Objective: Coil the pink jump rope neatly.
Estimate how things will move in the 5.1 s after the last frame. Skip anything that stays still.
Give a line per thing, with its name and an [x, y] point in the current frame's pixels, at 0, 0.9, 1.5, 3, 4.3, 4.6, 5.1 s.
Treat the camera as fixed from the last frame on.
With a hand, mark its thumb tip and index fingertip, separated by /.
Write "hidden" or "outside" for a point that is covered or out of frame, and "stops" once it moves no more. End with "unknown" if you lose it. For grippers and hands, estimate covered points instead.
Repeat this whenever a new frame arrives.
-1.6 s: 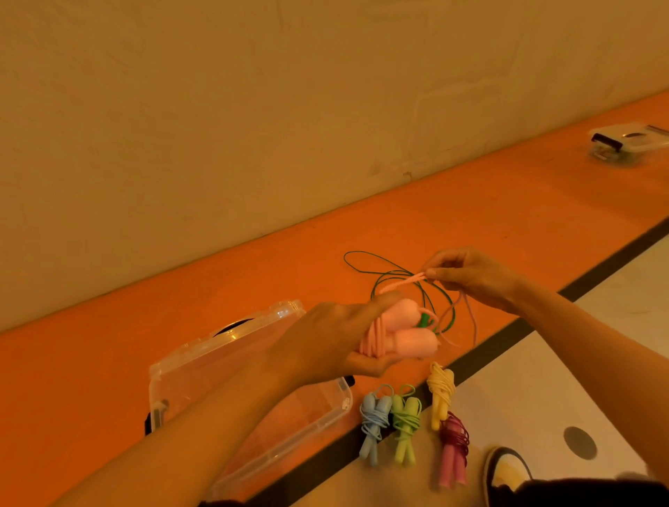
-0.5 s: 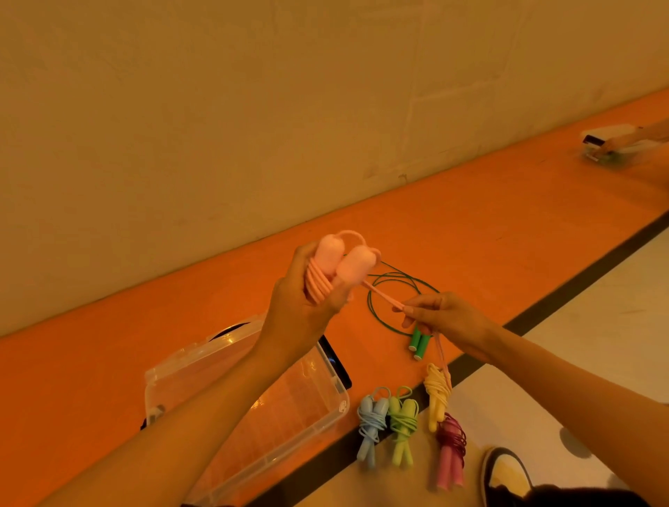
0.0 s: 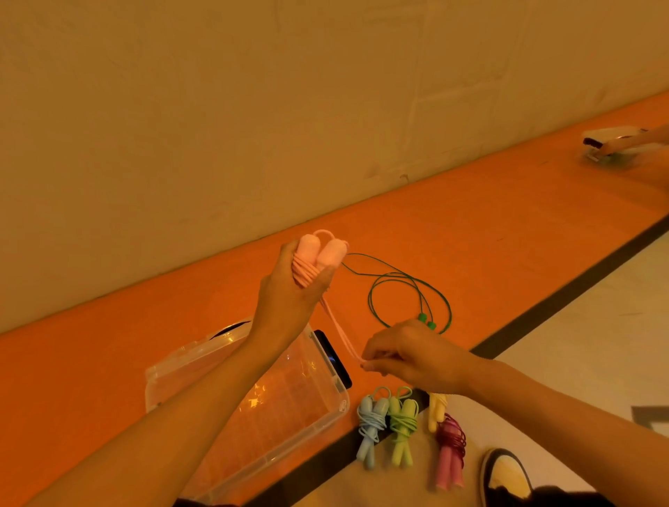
pink jump rope: [314, 266] [398, 342] [411, 347] [402, 359] [393, 368] [371, 331] [338, 287]
left hand: [332, 266]/[311, 240] [408, 360]/[397, 320] [427, 372]/[436, 295] [414, 386]/[427, 312] [407, 390]/[413, 316] [390, 353]/[381, 283] [360, 292]/[341, 255]
right hand: [362, 363]/[371, 367] [397, 295]/[414, 293] [397, 289]/[418, 297] [425, 278]/[429, 283] [391, 310]/[393, 316] [385, 318]/[380, 321] [385, 322]/[377, 327]

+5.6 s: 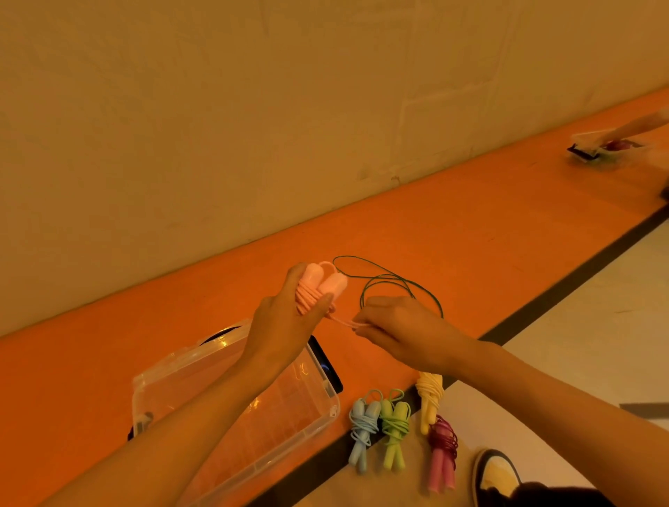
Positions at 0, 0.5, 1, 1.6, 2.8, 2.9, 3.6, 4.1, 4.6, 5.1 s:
pink jump rope: [316, 291] [351, 318] [368, 329] [360, 321] [342, 303] [348, 310] [369, 336] [350, 318] [356, 321] [360, 325]
left hand: [333, 295]/[316, 268] [375, 333]/[361, 289] [384, 343]/[377, 296] [376, 337]/[372, 296] [360, 316]/[352, 276] [365, 326]/[359, 283] [384, 356]/[377, 279] [364, 329]/[362, 277] [370, 332]/[368, 279] [374, 341]/[373, 289]
right hand: [355, 326]/[357, 328] [361, 308]/[368, 303] [386, 288]/[391, 284] [384, 287]/[380, 283] [378, 284]/[365, 287] [379, 282]/[371, 283] [379, 291]/[387, 294] [379, 294]/[370, 301] [380, 288]/[375, 302] [380, 289]/[385, 293]

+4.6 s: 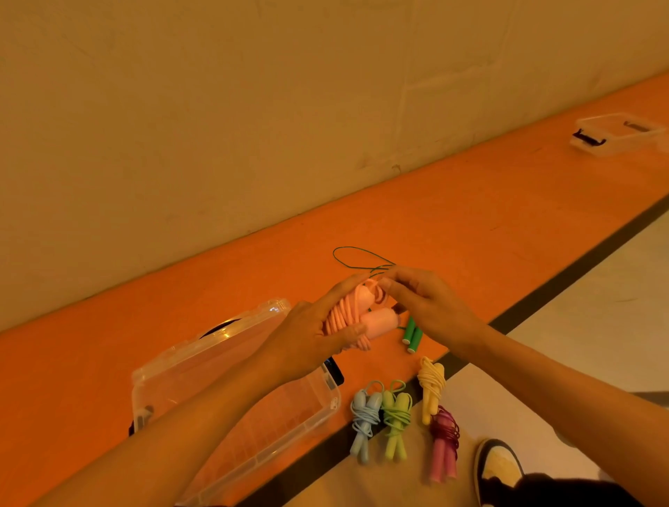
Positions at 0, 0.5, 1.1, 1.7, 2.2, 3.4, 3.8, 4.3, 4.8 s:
pink jump rope: [355, 314] [359, 318] [354, 316] [361, 316] [360, 312] [355, 311] [361, 312] [365, 314] [379, 308]
left hand: [370, 325]/[367, 271] [374, 335]/[373, 281] [368, 330]/[365, 275] [375, 333]/[373, 279] [378, 328]/[374, 276] [373, 323]/[368, 269] [378, 325]/[374, 270] [379, 325]/[383, 276] [393, 322]/[392, 270]
right hand: [380, 280]/[375, 294] [380, 281]/[385, 285] [375, 296]/[374, 286] [379, 292]/[382, 287] [382, 287]/[384, 284] [380, 284]/[376, 281] [383, 287]/[387, 283] [395, 294]/[398, 289] [409, 269]/[409, 264]

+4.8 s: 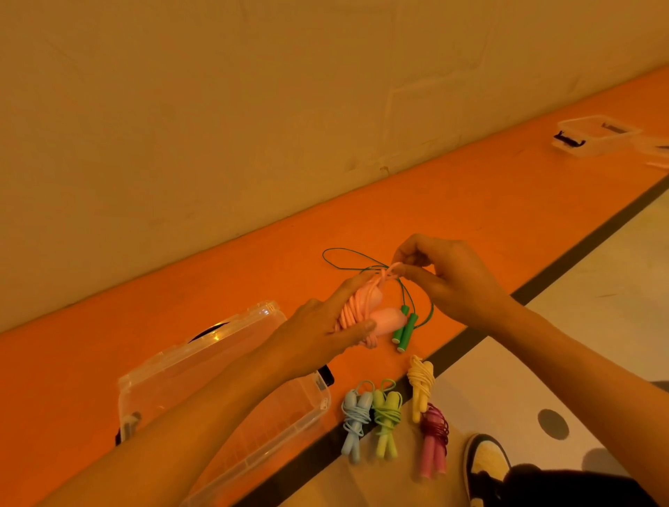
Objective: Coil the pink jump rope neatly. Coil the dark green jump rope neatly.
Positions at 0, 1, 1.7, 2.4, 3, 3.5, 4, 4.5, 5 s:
pink jump rope: [364, 307] [347, 286] [364, 308] [435, 346] [455, 386] [452, 405] stops
left hand: [378, 321]/[376, 270] [366, 294]/[350, 256] [365, 307]/[355, 277] [430, 351]/[424, 324] [450, 384]/[451, 372] [453, 404]/[441, 395] [452, 378]/[436, 365] [417, 337]/[401, 327] [400, 321]/[388, 313]
right hand: [392, 268]/[393, 264] [384, 262]/[375, 244] [375, 324]/[387, 297] [449, 357]/[454, 325] [464, 387]/[469, 370] [461, 403]/[464, 388] [461, 384]/[472, 370] [439, 339]/[450, 325] [411, 317]/[421, 307]

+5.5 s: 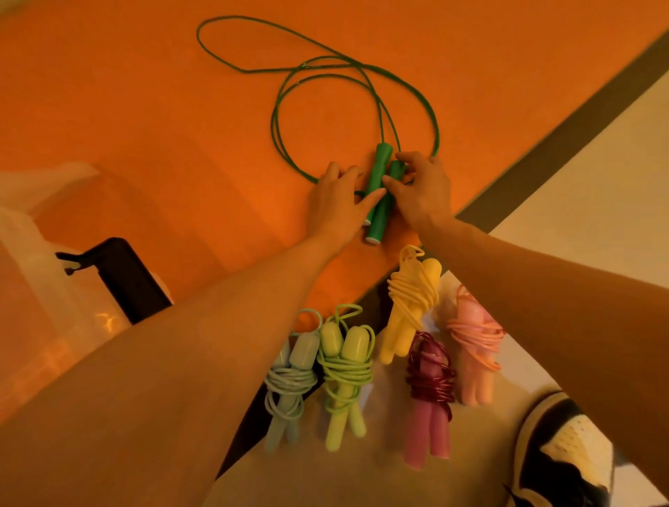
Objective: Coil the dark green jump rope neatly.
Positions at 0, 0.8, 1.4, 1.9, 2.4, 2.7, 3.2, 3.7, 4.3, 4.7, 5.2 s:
dark green jump rope: [382, 188] [392, 123] hidden hidden hidden hidden hidden hidden hidden hidden hidden
left hand: [382, 192]/[364, 177] [365, 159]/[360, 155] unknown
right hand: [385, 176]/[398, 155] [394, 146]/[407, 111] unknown

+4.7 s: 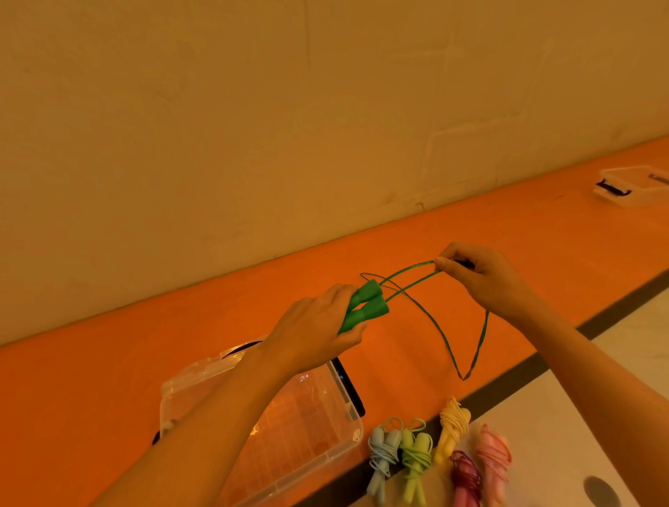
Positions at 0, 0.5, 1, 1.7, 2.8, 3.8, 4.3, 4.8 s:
dark green jump rope: [365, 304] [368, 302] [356, 295] [319, 261] [335, 276] [395, 340] [423, 352] [372, 315]
left hand: [366, 321]/[359, 291] [372, 320]/[363, 292] [353, 314]/[353, 290] [335, 272]/[327, 267] [352, 284]/[335, 276] [404, 366]/[387, 335] [433, 373]/[429, 310] [377, 331]/[388, 278]
right hand: [438, 260]/[436, 271] [446, 262]/[445, 274] [448, 271]/[443, 282] [384, 319]/[375, 325] [419, 310]/[422, 312] [457, 256]/[454, 258] [442, 282]/[441, 284] [453, 288]/[439, 276]

